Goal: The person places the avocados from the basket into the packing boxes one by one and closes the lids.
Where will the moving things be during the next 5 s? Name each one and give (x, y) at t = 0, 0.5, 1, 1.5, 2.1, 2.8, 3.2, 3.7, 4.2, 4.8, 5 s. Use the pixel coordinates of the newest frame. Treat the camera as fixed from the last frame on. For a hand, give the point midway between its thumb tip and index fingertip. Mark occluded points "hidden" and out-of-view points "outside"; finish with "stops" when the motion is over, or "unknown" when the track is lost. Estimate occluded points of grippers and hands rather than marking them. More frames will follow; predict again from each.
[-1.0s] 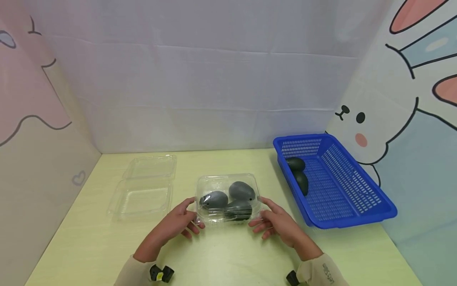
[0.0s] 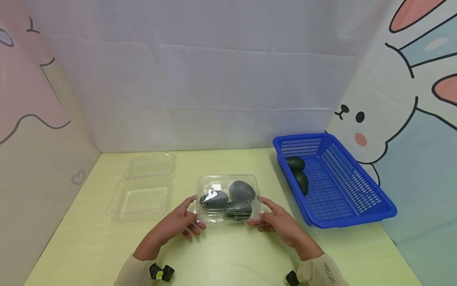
clear plastic box with three avocados: (228, 199) (227, 199) (227, 199) (228, 200) (228, 200) (228, 199) (229, 190) (231, 179) (233, 171) stops
left hand: (197, 204) (197, 205) (197, 204) (197, 205) (196, 205) (195, 205) (199, 196) (200, 186) (203, 176) stops
right hand: (258, 205) (258, 205) (258, 205) (258, 205) (258, 205) (258, 204) (258, 197) (259, 186) (261, 179) stops

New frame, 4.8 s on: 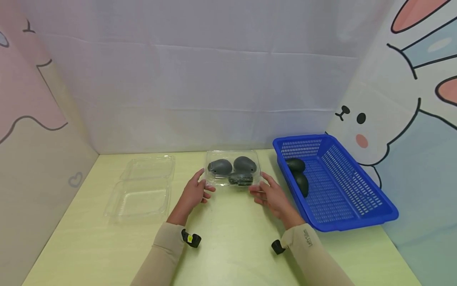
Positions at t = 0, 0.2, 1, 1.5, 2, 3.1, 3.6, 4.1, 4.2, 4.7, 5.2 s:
clear plastic clamshell box: (143, 190) (143, 190) (143, 190) (143, 190) (143, 190) (154, 191) (166, 194) (174, 197) (175, 198) (176, 201) (173, 206)
dark green avocado: (301, 184) (301, 184) (301, 184) (301, 184) (301, 184) (301, 184) (304, 189) (304, 190) (305, 191) (306, 185) (303, 161)
left hand: (203, 175) (201, 175) (174, 170) (131, 173) (106, 186) (126, 193) (139, 198) (147, 200) (148, 200) (148, 203) (146, 207)
right hand: (260, 177) (260, 180) (261, 201) (284, 179) (300, 162) (301, 169) (300, 174) (298, 178) (299, 178) (300, 174) (299, 155)

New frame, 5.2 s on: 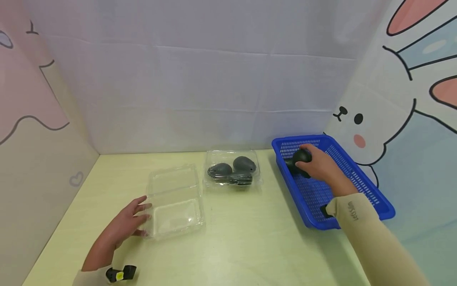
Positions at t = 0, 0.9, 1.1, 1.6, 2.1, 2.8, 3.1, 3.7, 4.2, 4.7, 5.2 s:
dark green avocado: (302, 160) (232, 168) (213, 179) (187, 204) (179, 212) (178, 217) (173, 217) (177, 216) stops
right hand: (297, 155) (225, 165) (207, 176) (181, 206) (174, 216) (173, 219) (176, 218) (198, 199) (238, 168) (261, 156) (283, 149)

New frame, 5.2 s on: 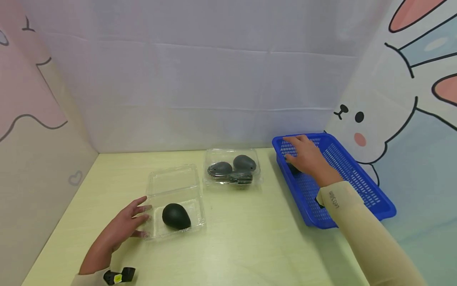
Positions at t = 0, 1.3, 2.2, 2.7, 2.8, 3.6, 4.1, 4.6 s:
dark green avocado: (293, 168) (291, 162) (295, 162) (300, 151) (298, 148) (239, 149) (202, 176) (187, 193)
right hand: (284, 147) (288, 163) (294, 163) (297, 150) (295, 146) (237, 149) (200, 176) (184, 193)

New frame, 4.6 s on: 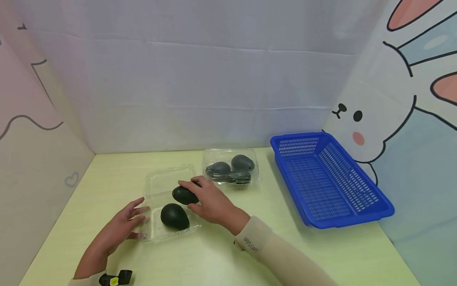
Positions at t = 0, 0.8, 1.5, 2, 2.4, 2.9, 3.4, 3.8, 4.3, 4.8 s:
clear plastic clamshell box: (170, 202) (168, 203) (169, 203) (168, 206) (165, 210) (163, 210) (163, 209) (161, 206) (160, 209) (161, 214)
dark green avocado: (185, 195) (182, 210) (182, 210) (176, 218) stops
left hand: (144, 208) (144, 208) (143, 207) (140, 211) (135, 213) (131, 205) (130, 199) (128, 197) (127, 193) (118, 198)
right hand: (182, 194) (177, 208) (180, 201) (184, 194) (183, 197) (183, 194) (180, 195) (181, 194) (186, 188) (186, 194)

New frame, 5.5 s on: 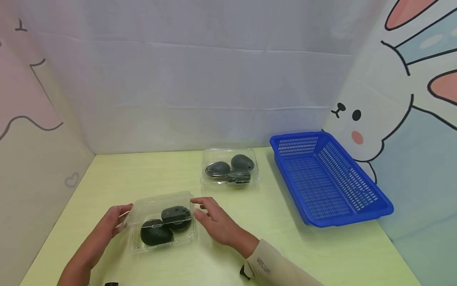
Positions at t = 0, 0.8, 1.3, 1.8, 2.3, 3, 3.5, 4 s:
left hand: (124, 208) (132, 219) (130, 226) (132, 229) (135, 229) stops
right hand: (191, 205) (190, 218) stops

